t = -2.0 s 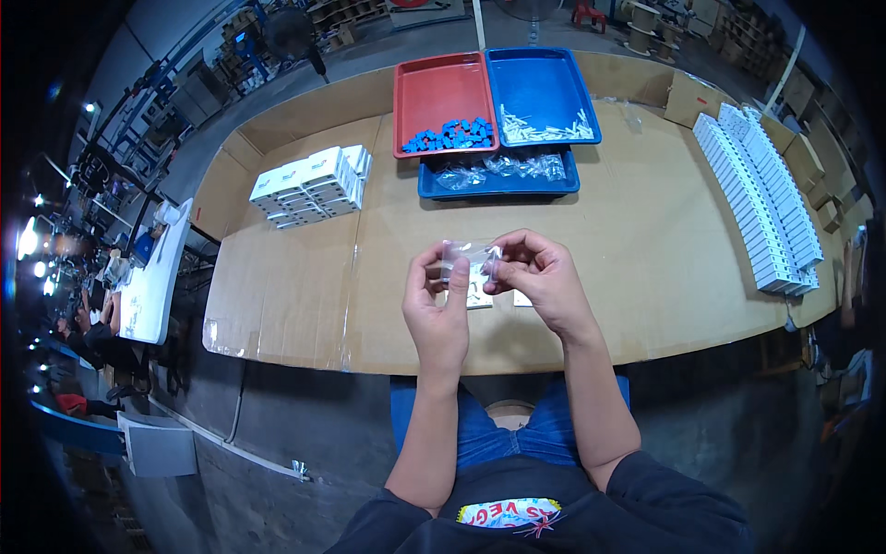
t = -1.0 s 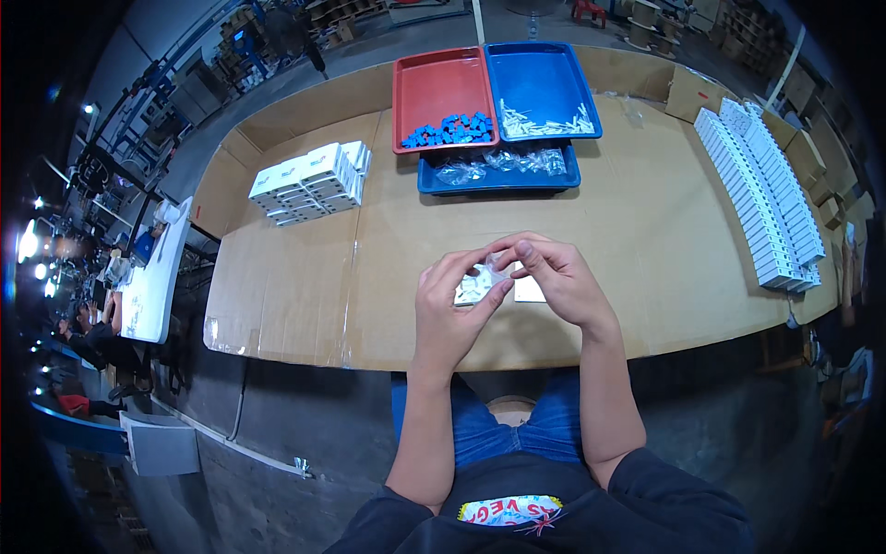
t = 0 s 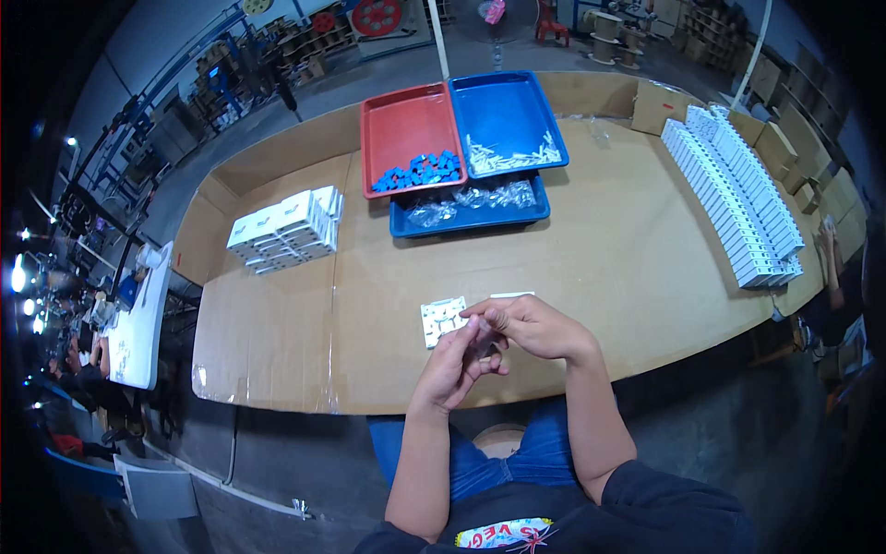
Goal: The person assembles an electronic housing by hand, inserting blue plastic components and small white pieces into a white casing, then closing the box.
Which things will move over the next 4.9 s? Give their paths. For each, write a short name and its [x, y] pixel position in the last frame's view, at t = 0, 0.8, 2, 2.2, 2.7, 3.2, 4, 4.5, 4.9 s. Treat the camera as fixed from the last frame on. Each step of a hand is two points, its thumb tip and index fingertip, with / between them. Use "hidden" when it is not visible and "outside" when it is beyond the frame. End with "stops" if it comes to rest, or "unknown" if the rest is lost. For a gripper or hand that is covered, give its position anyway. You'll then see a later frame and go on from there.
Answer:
thin white plastic sleeve: hidden hidden hidden [514, 146] [503, 309] [495, 335] hidden hidden hidden
left hand: [467, 317]/[496, 323] [471, 328]/[501, 326] [473, 326]/[504, 321] [479, 326]/[511, 320] [478, 328]/[509, 328] [477, 330]/[503, 333] [482, 332]/[504, 333] [484, 336]/[504, 334] [476, 330]/[508, 331]
right hand: [484, 310]/[467, 321] [507, 161]/[499, 161] [499, 164]/[498, 162] [507, 153]/[509, 149] [509, 302]/[504, 294] [504, 332]/[501, 327] [501, 336]/[496, 336] [488, 337]/[487, 336] [502, 280]/[499, 283]

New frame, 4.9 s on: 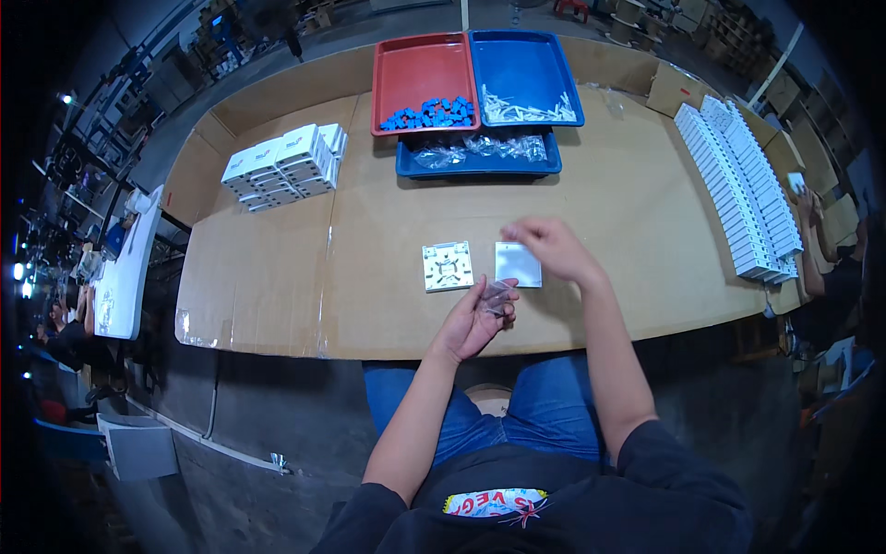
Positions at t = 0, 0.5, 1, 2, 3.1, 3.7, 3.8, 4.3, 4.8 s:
thin white plastic sleeve: hidden [509, 111] [515, 99] [506, 284] [498, 294] hidden hidden hidden hidden
right hand: [514, 228]/[509, 232] [509, 116]/[509, 109] [520, 100]/[518, 101] [514, 270]/[512, 265] [509, 289]/[504, 285] [504, 279]/[502, 282] [501, 280]/[500, 286] [496, 281]/[491, 291] [494, 275]/[489, 289]

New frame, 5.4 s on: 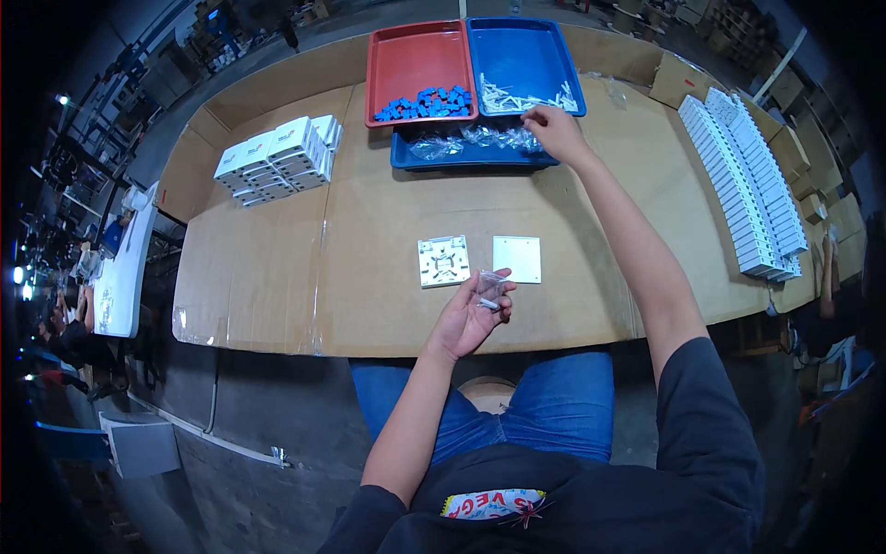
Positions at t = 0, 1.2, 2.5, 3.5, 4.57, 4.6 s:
thin white plastic sleeve: hidden [506, 119] [495, 280] hidden hidden hidden
right hand: [524, 122]/[521, 121] [508, 128]/[503, 121] [504, 277]/[502, 272] [492, 277]/[489, 283] [498, 105]/[495, 100] [499, 103]/[497, 99]

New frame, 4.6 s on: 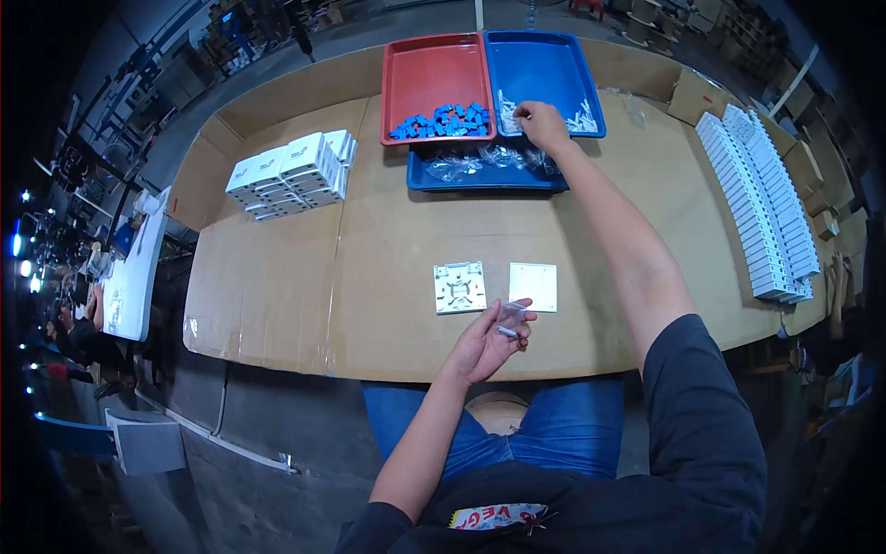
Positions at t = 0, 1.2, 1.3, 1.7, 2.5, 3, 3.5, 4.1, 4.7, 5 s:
small clear plastic bag: [511, 321] [510, 318] [509, 318] [510, 320] [517, 316] [509, 317] [512, 319] [508, 320] [501, 283] [505, 314]
thin white plastic sleeve: hidden hidden hidden hidden hidden hidden hidden [559, 86] [553, 219] [536, 274]
left hand: [493, 301]/[528, 303] [493, 301]/[524, 303] [494, 300]/[523, 303] [497, 304]/[519, 307] [510, 319]/[529, 304] [495, 303]/[526, 304] [496, 303]/[528, 304] [494, 307]/[524, 305] [474, 273]/[513, 261] [478, 300]/[517, 289]
right hand: [518, 121]/[515, 116] [527, 300]/[526, 294] [526, 304]/[524, 296] [517, 313]/[514, 312] [519, 295]/[515, 299] [561, 148]/[559, 144] [562, 121]/[558, 122] [563, 90]/[555, 91] [580, 217]/[576, 204] [552, 261]/[550, 247]

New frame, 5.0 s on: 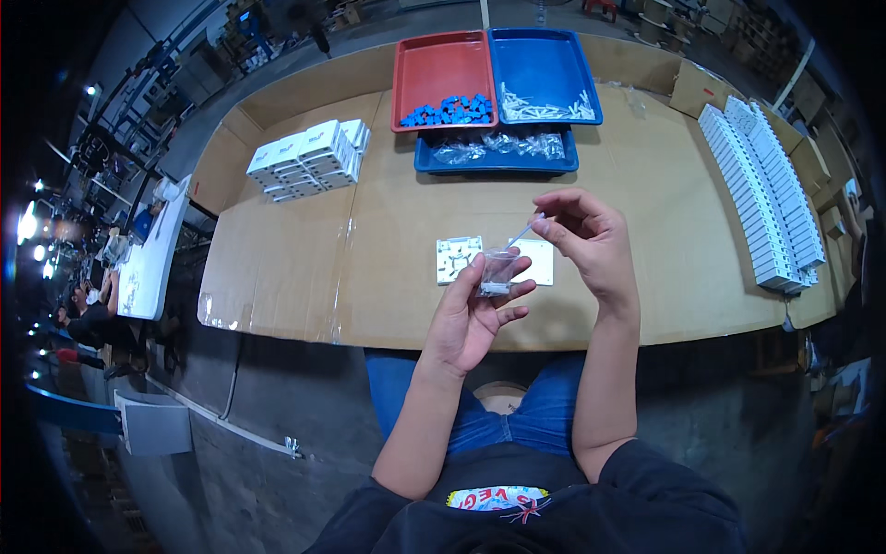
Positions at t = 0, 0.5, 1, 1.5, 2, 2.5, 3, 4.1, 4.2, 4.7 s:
thin white plastic sleeve: [523, 231] [502, 271] hidden hidden hidden hidden hidden hidden hidden hidden
left hand: [471, 258]/[509, 251] [480, 266]/[508, 261] [478, 267]/[505, 269] [495, 274]/[519, 278] [475, 263]/[475, 255] stops
right hand: [539, 219]/[536, 207] [518, 263]/[516, 257] [511, 277]/[507, 274] [515, 275]/[516, 270] [489, 258]/[486, 230] [497, 254]/[493, 248] [493, 260]/[491, 255] [481, 264]/[478, 261] stops

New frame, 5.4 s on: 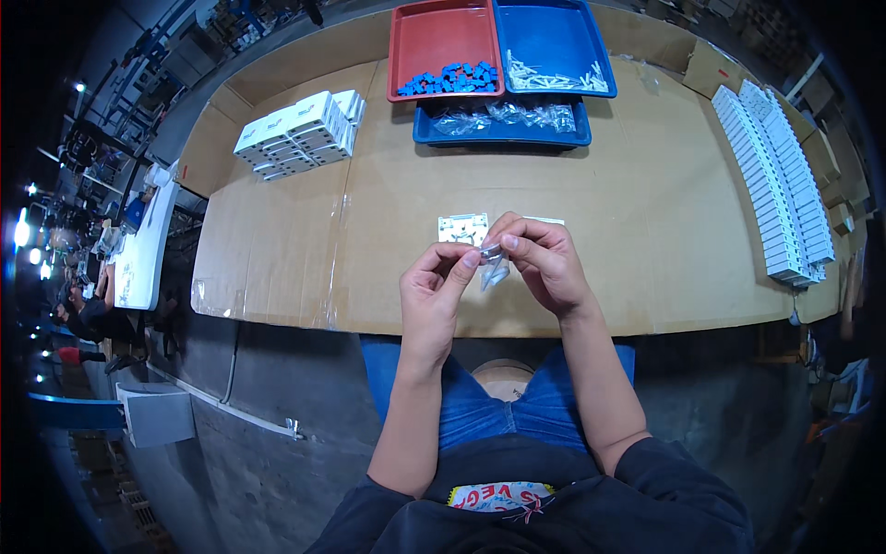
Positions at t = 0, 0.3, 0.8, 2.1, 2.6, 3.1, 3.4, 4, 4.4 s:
small clear plastic bag: [493, 267] [487, 258] [490, 258] [494, 251] [490, 254] [481, 252] stops
left hand: [471, 255]/[475, 255] [448, 247]/[468, 245] [469, 258]/[476, 248] [482, 264]/[472, 252] [481, 268]/[476, 252] [465, 254]/[474, 259] [460, 255]/[470, 254] [483, 266]/[464, 233] [476, 262]/[467, 238]
right hand: [507, 240]/[497, 251] [504, 238]/[491, 246] [521, 246]/[504, 246] [494, 265]/[489, 241] [491, 265]/[487, 248] [491, 258]/[488, 236] stops

